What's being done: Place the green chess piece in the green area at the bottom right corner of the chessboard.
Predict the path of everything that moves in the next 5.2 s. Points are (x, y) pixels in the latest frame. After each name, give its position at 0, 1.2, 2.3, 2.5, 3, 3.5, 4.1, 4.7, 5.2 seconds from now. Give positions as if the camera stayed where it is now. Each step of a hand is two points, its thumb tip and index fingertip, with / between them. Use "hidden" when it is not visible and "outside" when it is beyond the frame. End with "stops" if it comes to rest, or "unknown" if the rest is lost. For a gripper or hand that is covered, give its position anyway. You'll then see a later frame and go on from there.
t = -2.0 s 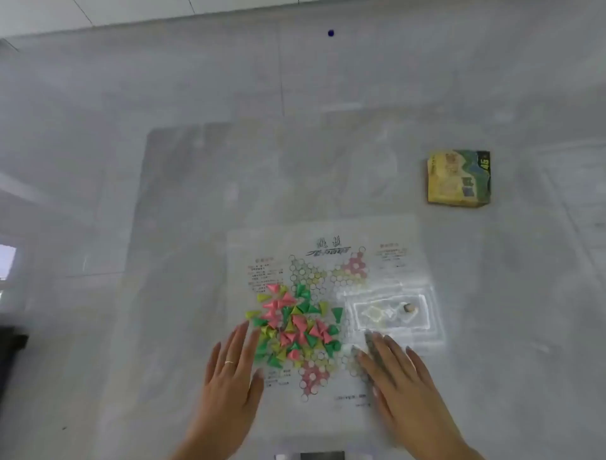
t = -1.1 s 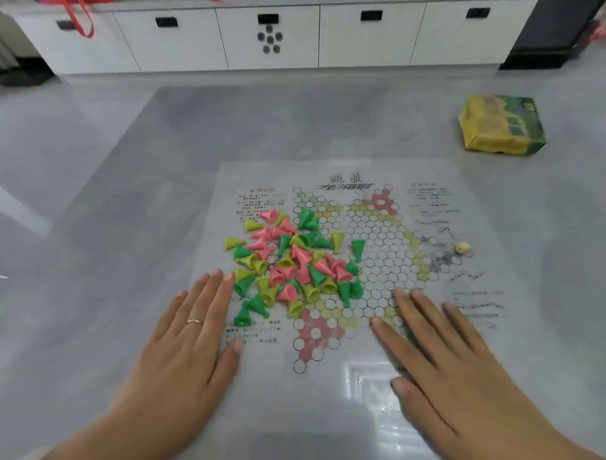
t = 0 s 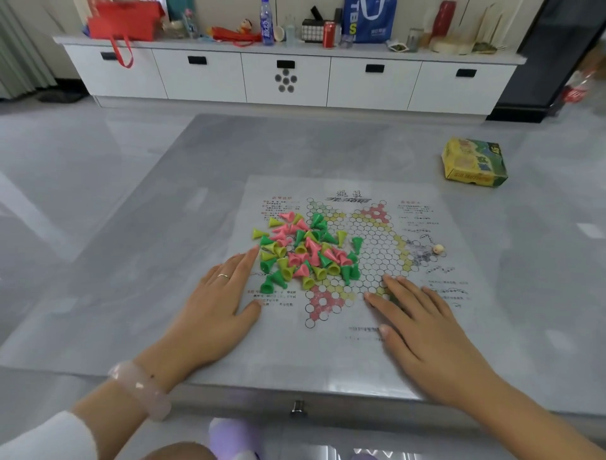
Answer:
green cone piece: hidden hidden (353, 264) (357, 264) (359, 265) (363, 279) (379, 286) (443, 314) (427, 324)
green cone piece: hidden hidden hidden hidden hidden hidden (367, 306) (360, 266) (354, 269)
left hand: (259, 300)/(257, 235) (278, 258)/(272, 233) (307, 233)/(328, 223) (317, 233)/(339, 226) (350, 253)/(377, 250) (358, 262)/(378, 256) (371, 276)/(390, 275) (366, 267)/(369, 259) (355, 261)/(359, 259)
right hand: (381, 320)/(368, 291) (433, 289)/(422, 261) (342, 266)/(339, 246) (350, 268)/(343, 252) (349, 276)/(338, 243) (367, 279)/(357, 268) (370, 290)/(366, 287) (434, 321)/(435, 319) (421, 326)/(417, 321)

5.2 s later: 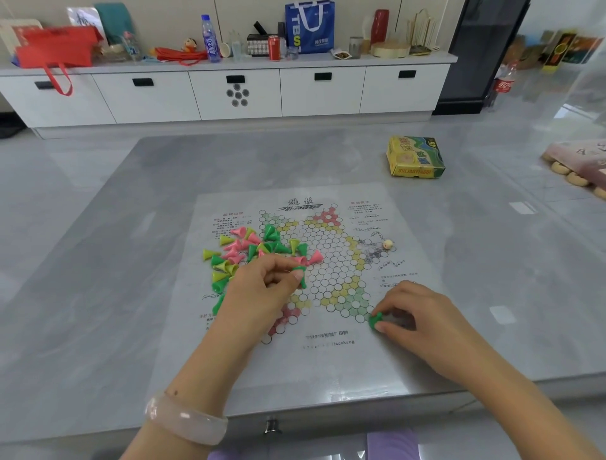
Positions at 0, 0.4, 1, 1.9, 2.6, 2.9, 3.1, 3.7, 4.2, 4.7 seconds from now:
green cone piece: (300, 278) (324, 280) (365, 267) (370, 305) stops
green cone piece: hidden hidden hidden (219, 277) (321, 297) (328, 303) (341, 278) (358, 315) stops
green cone piece: hidden hidden hidden hidden hidden hidden (330, 301) (295, 272) (295, 274) (328, 292)
left hand: (301, 269)/(304, 267) (317, 273)/(325, 281) (266, 260)/(267, 253) (232, 268)/(225, 270) (324, 278)/(330, 291) (340, 284)/(346, 295) (332, 288)/(338, 277) (296, 275)/(303, 269) (298, 275)/(305, 270) (330, 290)/(310, 286)
right hand: (374, 323)/(370, 319) (370, 303)/(361, 289) (365, 273)/(357, 264) (373, 303)/(363, 300) (332, 294)/(315, 279) (330, 298)/(317, 290) (348, 278)/(340, 272) (352, 306)/(348, 302) (353, 310)/(347, 302) (333, 288)/(321, 284)

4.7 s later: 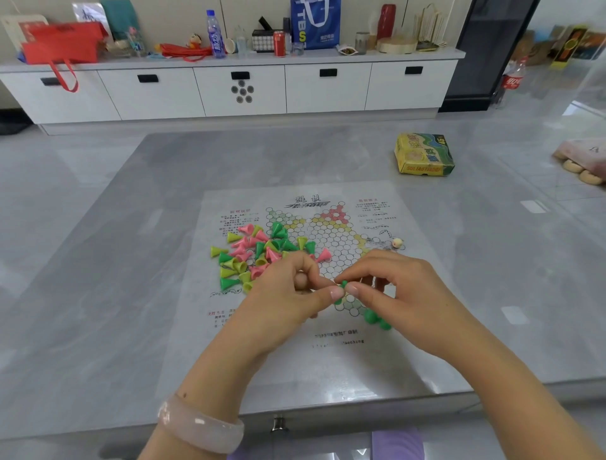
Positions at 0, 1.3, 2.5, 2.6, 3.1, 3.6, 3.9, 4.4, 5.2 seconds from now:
green cone piece: (341, 291) (386, 285) hidden hidden hidden (376, 294) stops
green cone piece: hidden (214, 276) (309, 259) (314, 257) (335, 245) (377, 263) (360, 288) (363, 301) hidden
left hand: (340, 289)/(321, 285) (212, 279)/(207, 253) (307, 290)/(326, 252) (311, 290)/(331, 251) (319, 283)/(327, 242) (306, 278)/(318, 256) (306, 276)/(319, 274) (304, 276)/(317, 272) (316, 284)/(316, 259)
right hand: (344, 287)/(331, 283) (391, 276)/(384, 279) (310, 264)/(294, 249) (310, 265)/(296, 247) (334, 247)/(325, 225) (377, 251)/(370, 259) (362, 275)/(354, 276) (359, 286)/(354, 283) (324, 278)/(314, 274)

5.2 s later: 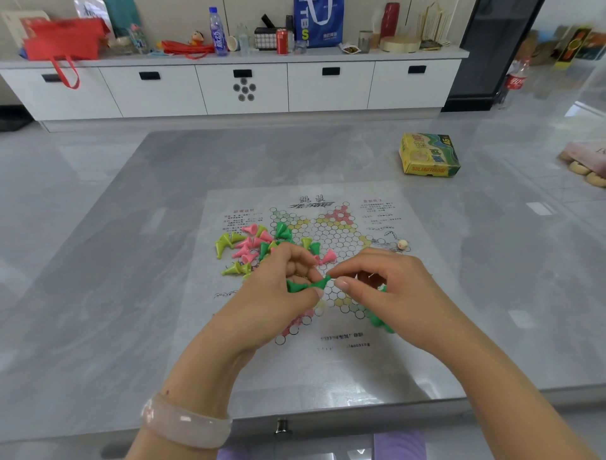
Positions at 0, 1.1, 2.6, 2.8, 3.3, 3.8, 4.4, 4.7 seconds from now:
green cone piece: (321, 283) (361, 249) (375, 257) (361, 288) (360, 311) stops
green cone piece: hidden hidden (273, 261) hidden hidden hidden (307, 281) (320, 290)
left hand: (323, 287)/(323, 261) (296, 238)/(288, 224) (277, 249)/(287, 245) (293, 254)/(300, 255) (284, 258)/(281, 268) (283, 255)/(283, 267) (305, 267)/(307, 284) (319, 273)/(322, 294)
right hand: (331, 281)/(321, 276) (366, 237)/(360, 242) (383, 249)/(373, 250) (364, 278)/(359, 279) (355, 297)/(353, 295) (355, 301)/(353, 299) (348, 274)/(341, 273) (326, 291)/(319, 288)

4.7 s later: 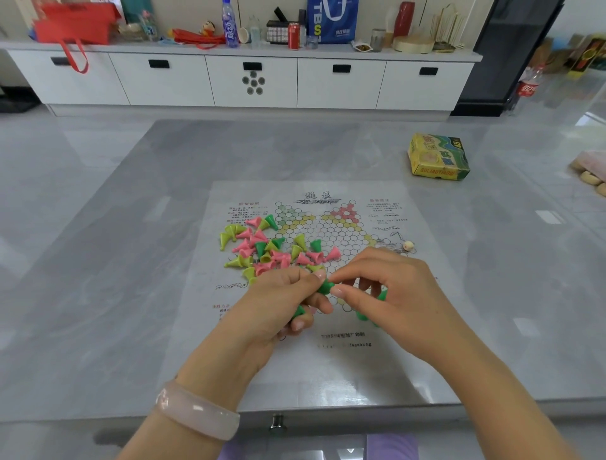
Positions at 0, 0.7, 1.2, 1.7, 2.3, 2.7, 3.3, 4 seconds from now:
green cone piece: (325, 286) (399, 246) (396, 278) (383, 283) stops
green cone piece: hidden (300, 275) hidden hidden (310, 276) (328, 278) (332, 284) (364, 253)
left hand: (324, 269)/(326, 291) (287, 254)/(290, 256) (296, 262)/(296, 260) (305, 265)/(306, 269) (307, 261)/(303, 266) (330, 267)/(325, 269) (331, 274)/(315, 275) (278, 213)/(281, 199)
right hand: (331, 288)/(324, 285) (411, 238)/(403, 239) (405, 264)/(397, 268) (389, 269)/(381, 270) (386, 269)/(378, 269) (369, 250)/(357, 249) (327, 266)/(324, 276) (366, 236)/(364, 247)

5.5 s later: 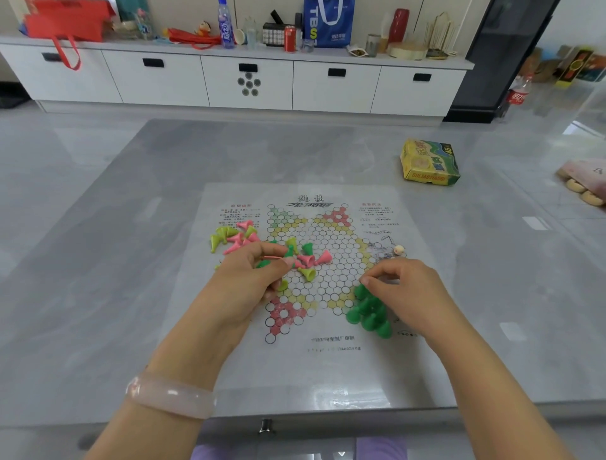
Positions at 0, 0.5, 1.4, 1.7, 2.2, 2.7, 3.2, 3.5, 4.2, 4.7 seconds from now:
green cone piece: (264, 264) (264, 263) (262, 264) (261, 264) (262, 263) (262, 264) (262, 264) (262, 263) (315, 275) (342, 245)
left hand: (292, 262)/(291, 253) (291, 261)/(292, 253) (291, 260)/(291, 253) (290, 261)/(291, 253) (291, 260)/(292, 253) (291, 260)/(294, 254) (291, 262)/(294, 253) (290, 262)/(292, 252) (320, 279)/(314, 271) (242, 211)/(255, 215)
right hand: (364, 276)/(358, 282) (362, 279)/(357, 283) (364, 282)/(358, 283) (363, 281)/(357, 281) (386, 261)/(373, 257) (383, 266)/(374, 269) (379, 270)/(371, 273) (379, 270)/(370, 273) (317, 267)/(308, 269) (349, 233)/(344, 235)

